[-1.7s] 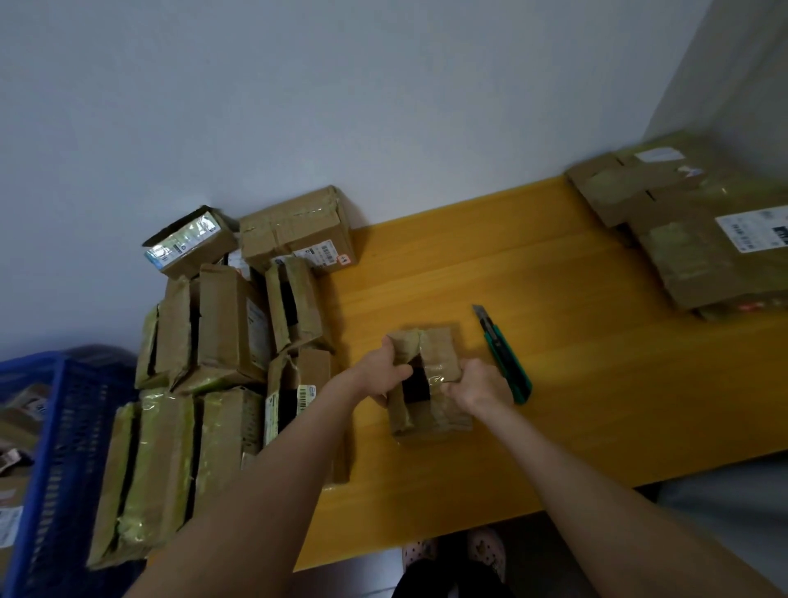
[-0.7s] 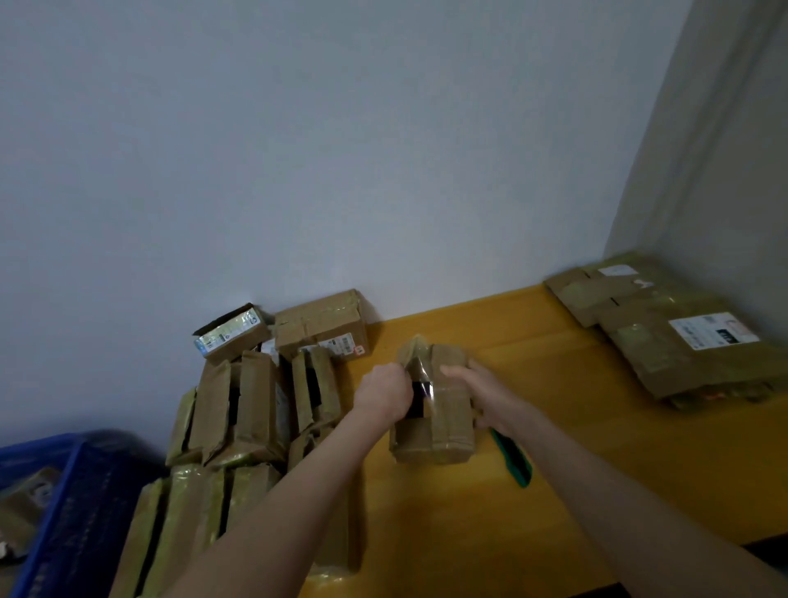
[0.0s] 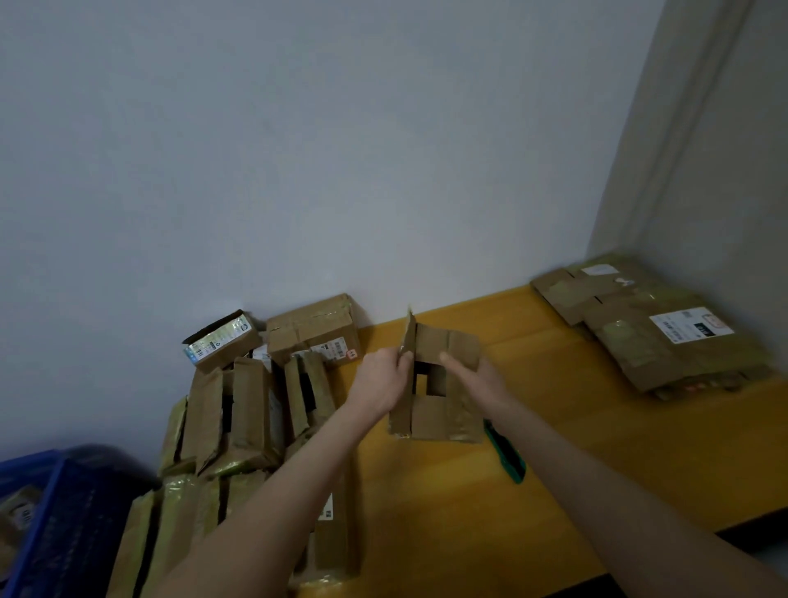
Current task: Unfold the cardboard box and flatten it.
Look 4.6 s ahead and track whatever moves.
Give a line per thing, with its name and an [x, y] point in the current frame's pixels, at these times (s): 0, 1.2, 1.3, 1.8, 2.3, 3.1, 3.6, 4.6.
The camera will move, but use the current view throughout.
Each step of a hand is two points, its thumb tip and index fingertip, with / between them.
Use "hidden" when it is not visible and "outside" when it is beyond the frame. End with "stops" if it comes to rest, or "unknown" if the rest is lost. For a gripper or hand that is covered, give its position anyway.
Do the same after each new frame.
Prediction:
small cardboard box with red-stamped label: [435, 382] [424, 397] [422, 400] [403, 362] [434, 360] [420, 373] [439, 377] [426, 390]
left hand: [408, 347]/[408, 372] [417, 343]/[413, 354] [408, 343]/[399, 326] [399, 369]/[346, 351] [358, 365]/[375, 359] [392, 398]/[384, 334] [406, 426]/[412, 360] [404, 395]/[373, 360]
right hand: [442, 352]/[461, 356] [453, 362]/[463, 348] [463, 355]/[468, 366] [458, 366]/[454, 374] [498, 374]/[489, 365] [510, 356]/[498, 348] [470, 400]/[473, 377] [480, 371]/[483, 383]

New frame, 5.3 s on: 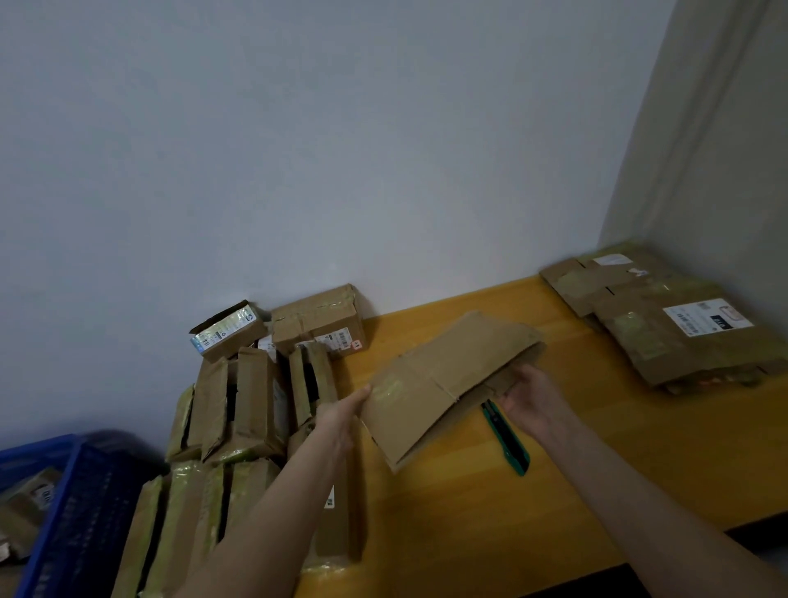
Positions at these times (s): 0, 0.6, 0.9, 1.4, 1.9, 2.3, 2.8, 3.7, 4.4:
small cardboard box with red-stamped label: [446, 382] [426, 438] [455, 435] [443, 440] [443, 446] [443, 448] [444, 444] [613, 281] [629, 269]
left hand: [377, 390]/[361, 402] [385, 405]/[363, 394] [414, 411]/[384, 402] [437, 427]/[425, 398] [437, 438]/[420, 409] [438, 439]/[420, 412] [402, 445]/[369, 424] [566, 301]/[556, 292] [622, 295]/[601, 268]
right hand: [504, 359]/[494, 350] [474, 415]/[470, 395] [469, 447]/[467, 413] [437, 428]/[434, 395] [437, 433]/[434, 405] [440, 436]/[437, 414] [474, 447]/[502, 412] [671, 279]/[705, 246] [646, 296]/[631, 279]

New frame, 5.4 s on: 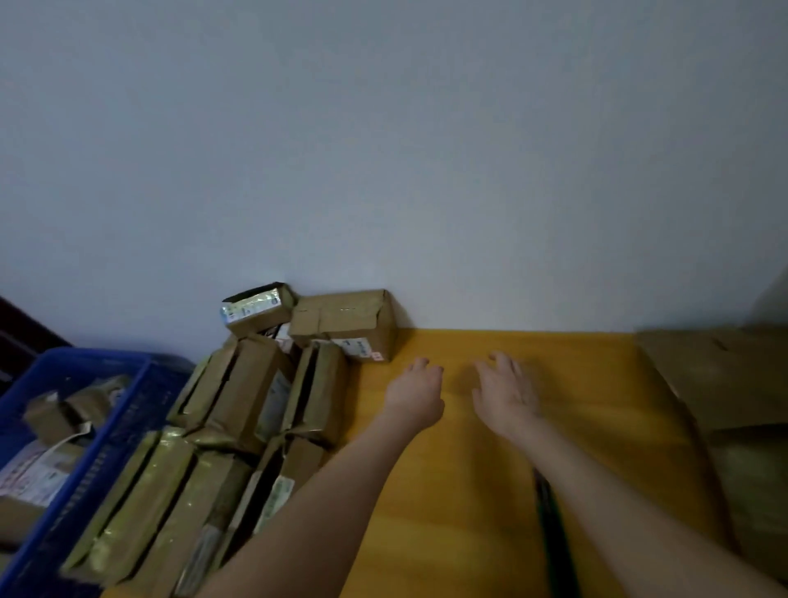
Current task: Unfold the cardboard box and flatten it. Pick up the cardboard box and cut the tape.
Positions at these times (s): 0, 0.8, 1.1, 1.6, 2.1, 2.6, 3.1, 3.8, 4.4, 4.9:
cardboard box with yellow tape: [243, 392] [235, 388] [239, 388] [225, 330] [365, 348] [424, 448] [434, 447] [433, 439] [429, 443] [423, 433]
green utility knife: [553, 534] [553, 534] [553, 534] [553, 534] [553, 534] [553, 534] [553, 534] [553, 534] [553, 534] [539, 509]
left hand: [436, 394]/[437, 364] [209, 399]/[189, 383] [218, 404]/[211, 397] [155, 307]/[140, 321] [284, 320]/[305, 307] [419, 465]/[418, 418] [422, 462]/[415, 395] [386, 426]/[400, 420] [444, 455]/[416, 389] [427, 472]/[417, 391]
right hand: [478, 382]/[473, 358] [243, 413]/[270, 391] [221, 403]/[267, 392] [221, 320]/[268, 340] [393, 363]/[384, 372] [454, 419]/[446, 439] [426, 451]/[458, 440] [470, 435]/[455, 452] [430, 461]/[461, 435] [529, 546]/[542, 511]

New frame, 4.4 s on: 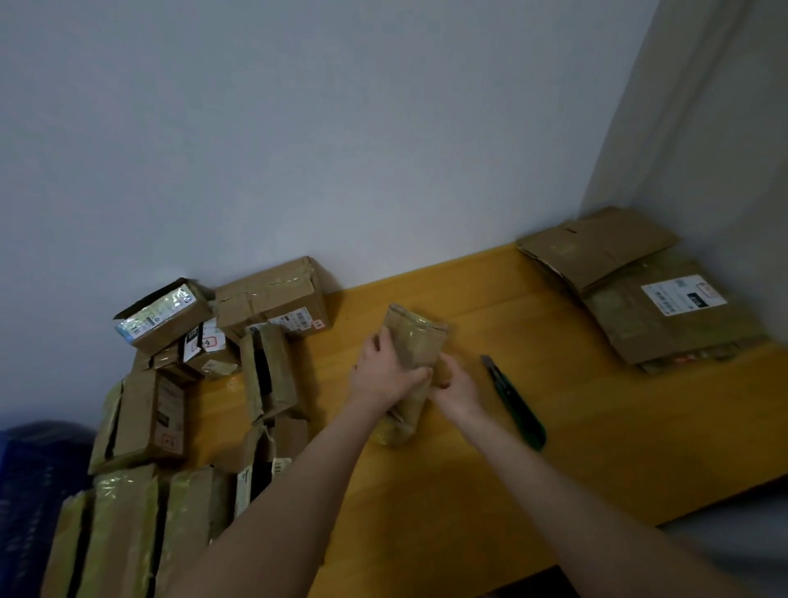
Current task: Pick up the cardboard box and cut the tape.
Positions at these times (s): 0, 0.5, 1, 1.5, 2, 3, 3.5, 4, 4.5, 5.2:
cardboard box with yellow tape: [405, 371] [396, 366] [398, 384] [398, 394] [391, 388] [392, 390] [385, 393] [401, 406] [405, 404] [402, 384]
green utility knife: [515, 403] [501, 386] [490, 363] [459, 363] [468, 371] [453, 376] [484, 360] [452, 376] [448, 368] [417, 363]
left hand: [431, 365]/[384, 325] [415, 392]/[381, 331] [410, 414]/[409, 358] [397, 429]/[400, 365] [397, 414]/[399, 361] [407, 412]/[401, 364] [410, 407]/[360, 343] [399, 397]/[375, 386] [427, 443]/[383, 365] [360, 405]/[359, 362]
right hand: [418, 379]/[432, 350] [505, 414]/[504, 387] [479, 369]/[494, 352] [450, 368]/[457, 361] [461, 370]/[461, 341] [464, 376]/[458, 368] [466, 352]/[473, 331] [442, 369]/[457, 367] [436, 362]/[452, 356] [420, 361]/[412, 349]

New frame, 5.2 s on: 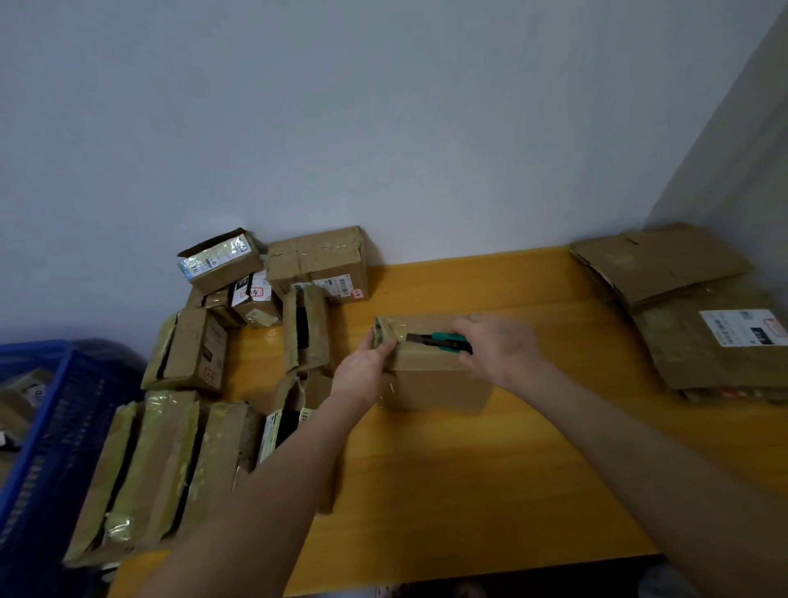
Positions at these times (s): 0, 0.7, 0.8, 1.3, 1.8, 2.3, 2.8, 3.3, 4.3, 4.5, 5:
cardboard box with yellow tape: [432, 363] [434, 365] [434, 364] [436, 366] [432, 366] [422, 378] [416, 380] [412, 374] [400, 367] [413, 369] [423, 369]
green utility knife: [453, 343] [459, 346] [445, 339] [463, 346] [497, 343] [466, 337] [487, 345] [490, 342] [518, 351] [514, 387] [509, 422]
left hand: [389, 375]/[394, 334] [380, 372]/[392, 351] [380, 374]/[393, 350] [377, 373]/[392, 358] [369, 369]/[389, 349] [380, 359]/[359, 358] [450, 394]/[410, 320] [431, 395]/[412, 321] [432, 371]/[386, 320] [427, 352]/[386, 322] [433, 380]/[394, 326]
right hand: [456, 343]/[449, 330] [477, 338]/[448, 332] [466, 327]/[440, 327] [479, 342]/[449, 331] [508, 339]/[499, 330] [461, 331]/[467, 332] [477, 340]/[481, 335] [483, 342]/[475, 323] [503, 336]/[511, 328] [506, 384]/[516, 373] [450, 356]/[466, 360]

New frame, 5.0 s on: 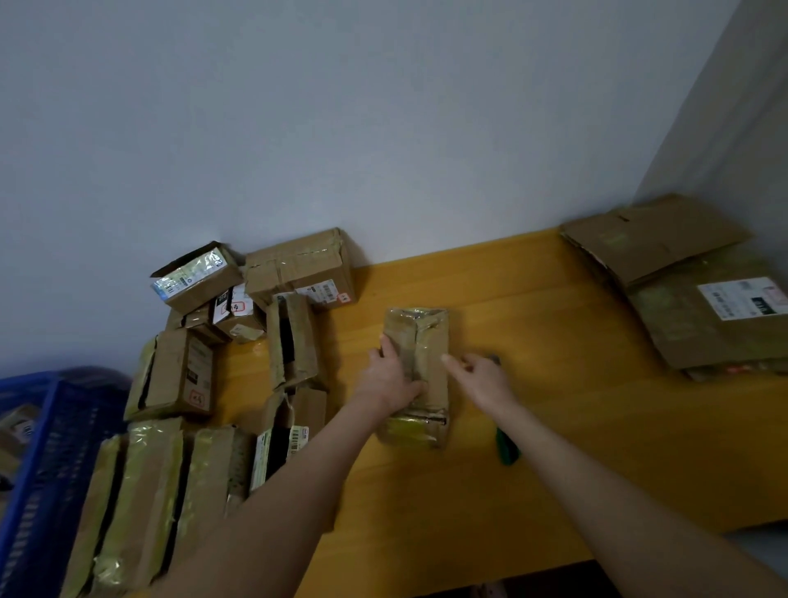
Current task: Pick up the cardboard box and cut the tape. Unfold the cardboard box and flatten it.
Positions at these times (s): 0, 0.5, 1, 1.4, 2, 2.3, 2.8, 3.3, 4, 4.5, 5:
cardboard box with yellow tape: [415, 374] [423, 376] [429, 374] [440, 309] [438, 307] [465, 322] [412, 282] [399, 296] [408, 297] [443, 330] [461, 287]
left hand: [426, 385]/[381, 330] [419, 383]/[383, 332] [393, 351]/[398, 354] [415, 295]/[426, 302] [367, 261]/[385, 284] [420, 263]/[439, 279] [327, 244]/[296, 209] [361, 301]/[308, 272] [317, 243]/[357, 291] [376, 341]/[371, 261] [394, 355]/[399, 227]
right hand: [441, 357]/[459, 359] [448, 376]/[455, 388] [465, 384]/[468, 381] [453, 313]/[507, 292] [503, 279]/[556, 201] [482, 270]/[534, 201] [489, 262]/[497, 296] [472, 293]/[479, 315] [499, 324]/[487, 307] [494, 327]/[484, 316] [511, 286]/[514, 285]

